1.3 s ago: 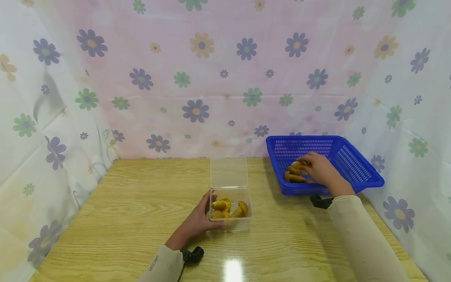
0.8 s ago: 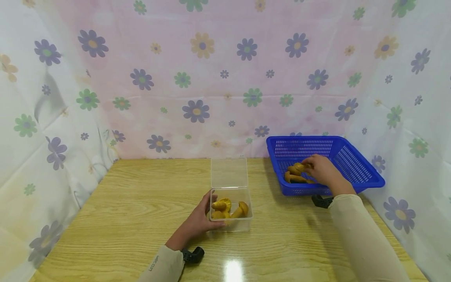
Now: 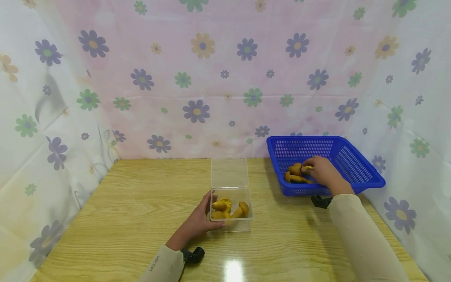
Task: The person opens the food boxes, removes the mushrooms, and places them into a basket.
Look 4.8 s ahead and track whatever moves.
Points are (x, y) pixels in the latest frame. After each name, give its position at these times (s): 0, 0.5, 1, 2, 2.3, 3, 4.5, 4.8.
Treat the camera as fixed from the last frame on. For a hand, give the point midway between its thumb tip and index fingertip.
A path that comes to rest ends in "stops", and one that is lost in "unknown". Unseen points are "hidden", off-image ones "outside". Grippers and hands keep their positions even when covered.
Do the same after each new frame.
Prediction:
right hand: (300, 168) (290, 169) (273, 171) (242, 185) (235, 189) (221, 197) (211, 208) (213, 206)

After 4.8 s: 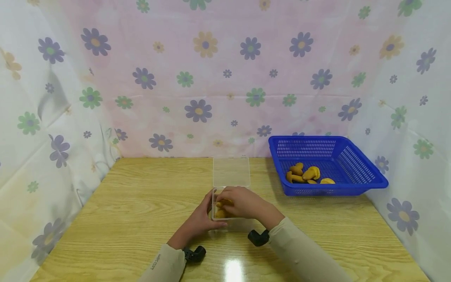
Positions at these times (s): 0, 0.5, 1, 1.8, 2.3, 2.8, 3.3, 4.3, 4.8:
yellow-brown mushroom: (223, 204) (223, 201) (228, 198) (246, 186) (260, 179) (272, 170) (282, 166) (291, 166) (291, 171)
right hand: (215, 206) (216, 203) (218, 199) (235, 186) (250, 178) (262, 169) (272, 163) (287, 162) (287, 166)

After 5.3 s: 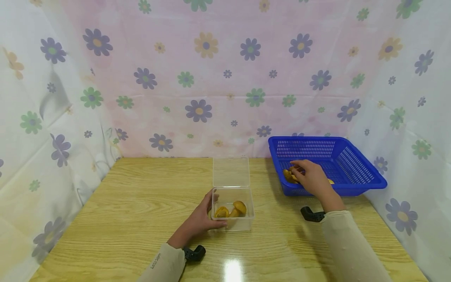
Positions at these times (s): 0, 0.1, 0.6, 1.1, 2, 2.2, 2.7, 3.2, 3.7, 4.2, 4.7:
right hand: (286, 167) (285, 168) (277, 169) (264, 173) (244, 183) (241, 185) (235, 191) (228, 199) (222, 204) (216, 210) (213, 214)

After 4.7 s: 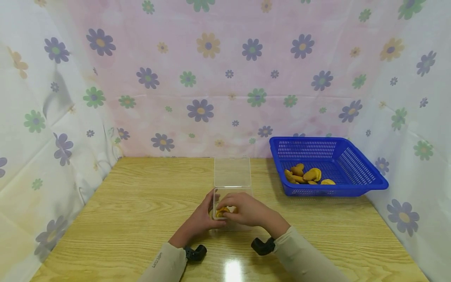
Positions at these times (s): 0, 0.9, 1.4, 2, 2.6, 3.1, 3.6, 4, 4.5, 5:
yellow-brown mushroom: (223, 211) (222, 211) (223, 209) (226, 201) (236, 194) (248, 187) (261, 180) (271, 176) (283, 171) (292, 167)
right hand: (214, 214) (213, 214) (215, 204) (221, 194) (232, 184) (247, 177) (260, 170) (271, 166) (285, 162) (296, 158)

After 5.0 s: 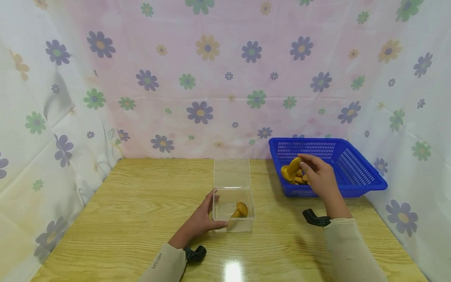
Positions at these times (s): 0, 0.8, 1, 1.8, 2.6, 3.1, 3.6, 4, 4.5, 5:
yellow-brown mushroom: (292, 168) (304, 171) (305, 172) (309, 175) stops
right hand: (295, 159) (307, 161) (308, 161) (309, 166) (297, 166) (280, 170) (266, 174) (253, 180) (241, 188) (235, 195)

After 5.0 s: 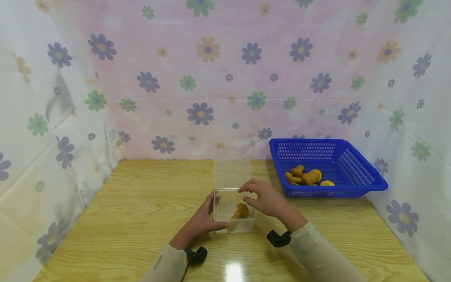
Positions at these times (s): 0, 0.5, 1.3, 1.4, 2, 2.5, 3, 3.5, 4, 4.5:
yellow-brown mushroom: (240, 211) (240, 211) (240, 211) (240, 211) (240, 211) (235, 213) (232, 213) (232, 206) (238, 194) (250, 182)
right hand: (236, 196) (232, 200) (229, 207) (229, 207) (226, 216) (227, 218) (227, 214) (228, 206) (234, 194) (247, 182)

